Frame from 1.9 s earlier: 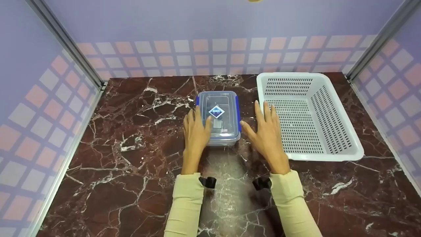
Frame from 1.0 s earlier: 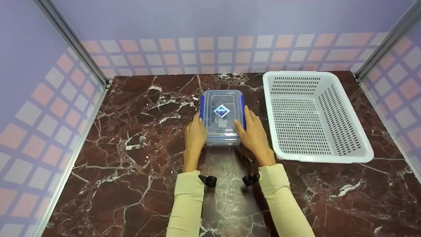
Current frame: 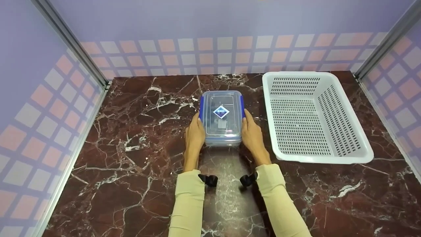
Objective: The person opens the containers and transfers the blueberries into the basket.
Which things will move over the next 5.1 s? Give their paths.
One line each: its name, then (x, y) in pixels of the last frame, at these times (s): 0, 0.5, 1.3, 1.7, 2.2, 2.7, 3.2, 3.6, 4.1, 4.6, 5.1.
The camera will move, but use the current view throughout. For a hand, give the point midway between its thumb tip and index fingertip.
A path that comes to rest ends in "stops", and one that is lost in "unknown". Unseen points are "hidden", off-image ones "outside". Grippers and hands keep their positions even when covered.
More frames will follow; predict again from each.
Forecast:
left hand: (196, 113) (196, 113) (197, 119) (197, 120) (198, 119) (196, 123) (195, 122) (195, 121) (195, 121) (198, 113) (201, 113)

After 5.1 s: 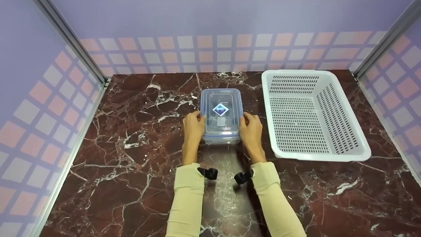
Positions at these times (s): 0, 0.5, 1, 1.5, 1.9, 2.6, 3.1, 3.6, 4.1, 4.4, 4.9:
clear plastic lid with diamond label: (221, 113) (220, 109) (209, 106) (193, 109) (180, 111) (168, 116) (167, 121) (168, 125) stops
left hand: (201, 111) (199, 108) (188, 105) (172, 108) (160, 112) (150, 120) (150, 124) (150, 126) (150, 127) (149, 127) (150, 120)
right hand: (240, 112) (240, 109) (228, 106) (211, 109) (197, 111) (182, 119) (180, 125) (181, 129) (180, 132) (178, 132) (176, 118)

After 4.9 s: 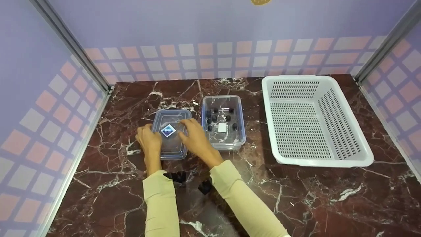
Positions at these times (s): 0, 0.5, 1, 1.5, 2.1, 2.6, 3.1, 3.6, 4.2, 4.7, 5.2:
blueberry: (210, 128) (210, 128) (210, 128) (210, 128) (210, 128) (210, 128) (209, 129) (210, 127) (209, 124) (212, 119) (221, 112)
left hand: (152, 127) (174, 117) (199, 118) (201, 120) stops
right hand: (177, 124) (197, 115) (208, 115) (209, 118) (208, 123) (207, 127) (206, 128) (208, 127) (208, 122) (210, 116) (219, 107)

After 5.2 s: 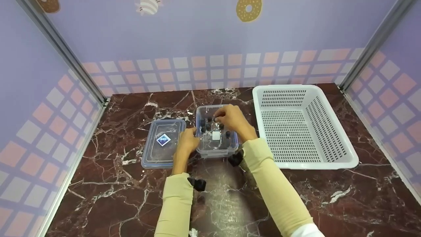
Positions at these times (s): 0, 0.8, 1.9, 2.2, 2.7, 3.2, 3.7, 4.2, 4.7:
blueberry: (214, 120) (239, 105) (268, 103) (271, 105) (273, 108) (274, 115) (274, 118) (274, 118) (269, 118)
right hand: (213, 115) (237, 101) (266, 100) (269, 101) (271, 105) (273, 113) (272, 116) stops

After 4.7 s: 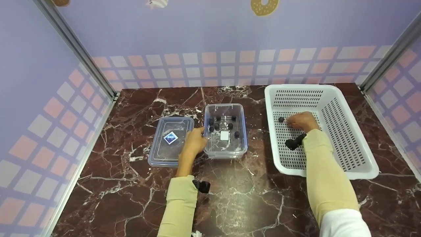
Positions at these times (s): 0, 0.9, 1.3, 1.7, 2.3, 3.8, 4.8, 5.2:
right hand: (284, 117) (286, 103) (280, 92) (266, 89) (246, 93) (227, 104) (218, 114) (216, 118)

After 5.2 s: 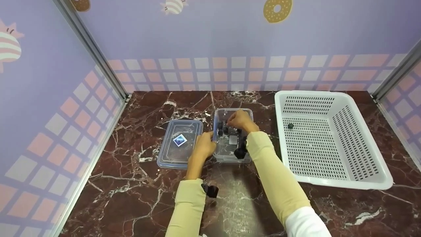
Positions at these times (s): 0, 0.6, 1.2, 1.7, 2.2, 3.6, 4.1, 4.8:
blueberry: (226, 130) (226, 130) (225, 130) (225, 130) (225, 130) (236, 117) (243, 113) (261, 108)
right hand: (225, 122) (225, 125) (223, 125) (223, 125) (223, 125) (234, 112) (241, 107) (259, 103)

